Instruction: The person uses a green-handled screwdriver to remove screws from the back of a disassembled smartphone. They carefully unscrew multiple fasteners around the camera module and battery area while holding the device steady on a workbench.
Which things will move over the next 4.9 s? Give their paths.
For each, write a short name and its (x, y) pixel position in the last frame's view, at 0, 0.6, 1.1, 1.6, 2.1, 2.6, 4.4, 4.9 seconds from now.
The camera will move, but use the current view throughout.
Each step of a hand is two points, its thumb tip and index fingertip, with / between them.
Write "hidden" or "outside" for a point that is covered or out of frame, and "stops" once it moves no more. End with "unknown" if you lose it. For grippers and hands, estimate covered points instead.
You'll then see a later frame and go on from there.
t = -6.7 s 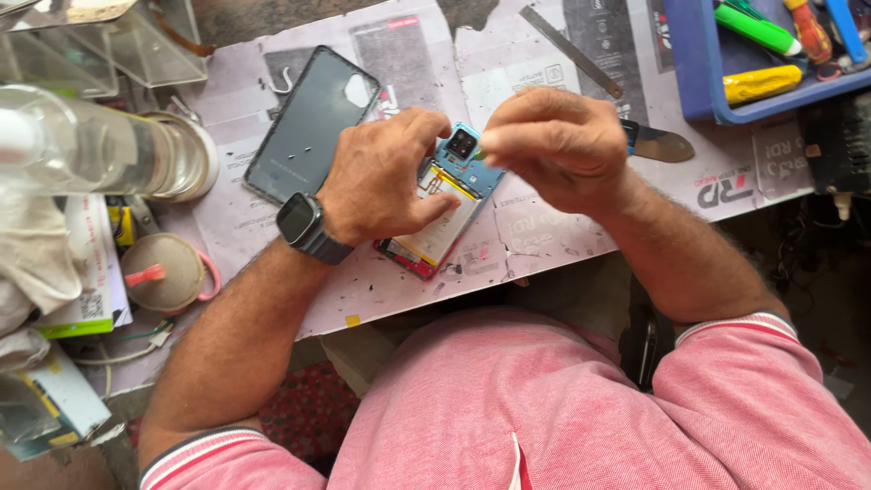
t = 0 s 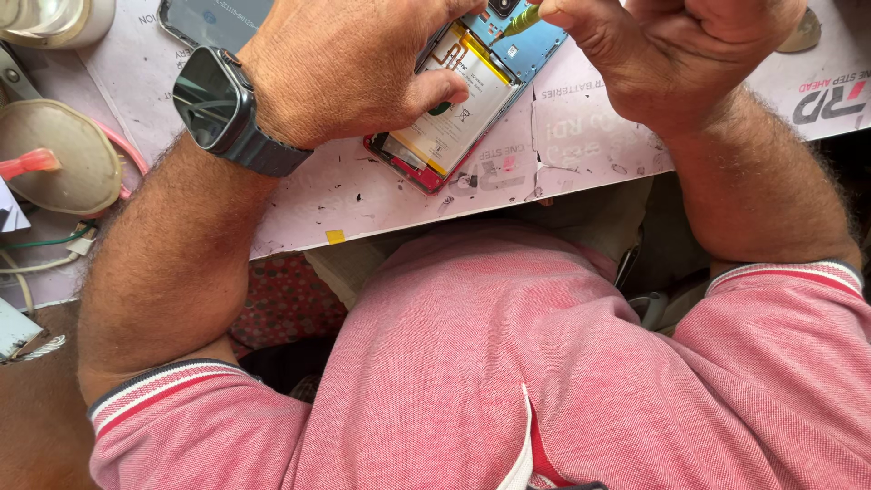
green-handled screwdriver: (524, 20) (529, 35) (512, 40) (525, 24) (524, 32) (523, 36) (528, 21) (529, 14)
right hand: (566, 23)/(620, 11) (558, 52)/(590, 23) (565, 45)/(571, 26) (581, 31)/(589, 16) (568, 38)/(573, 25) (567, 34)/(563, 16) (544, 31)/(562, 6) (581, 13)/(622, 21)

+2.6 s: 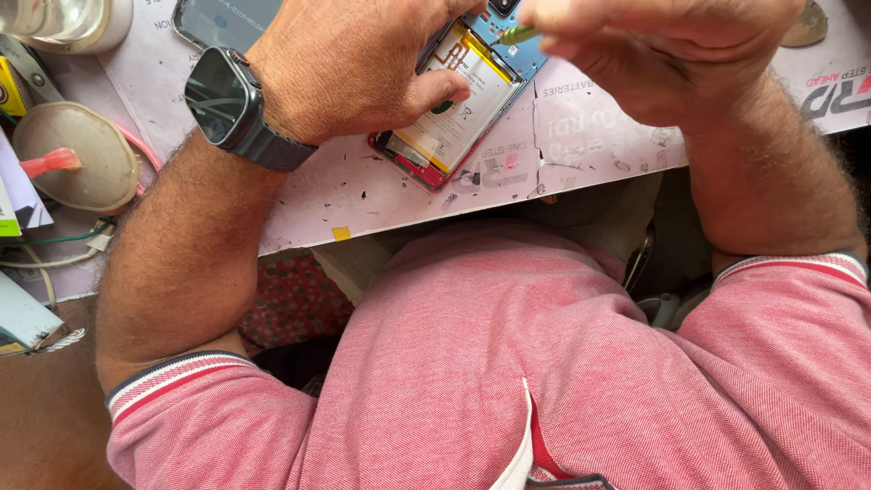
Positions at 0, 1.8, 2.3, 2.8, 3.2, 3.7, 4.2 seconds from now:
green-handled screwdriver: (521, 34) (527, 19) (529, 13) (521, 20) (529, 18) (523, 22) hidden
right hand: (565, 32)/(560, 14) (543, 29)/(559, 4) (581, 11)/(622, 18) (565, 15)/(612, 25) (571, 18)/(625, 30) (569, 24)/(619, 33) unknown

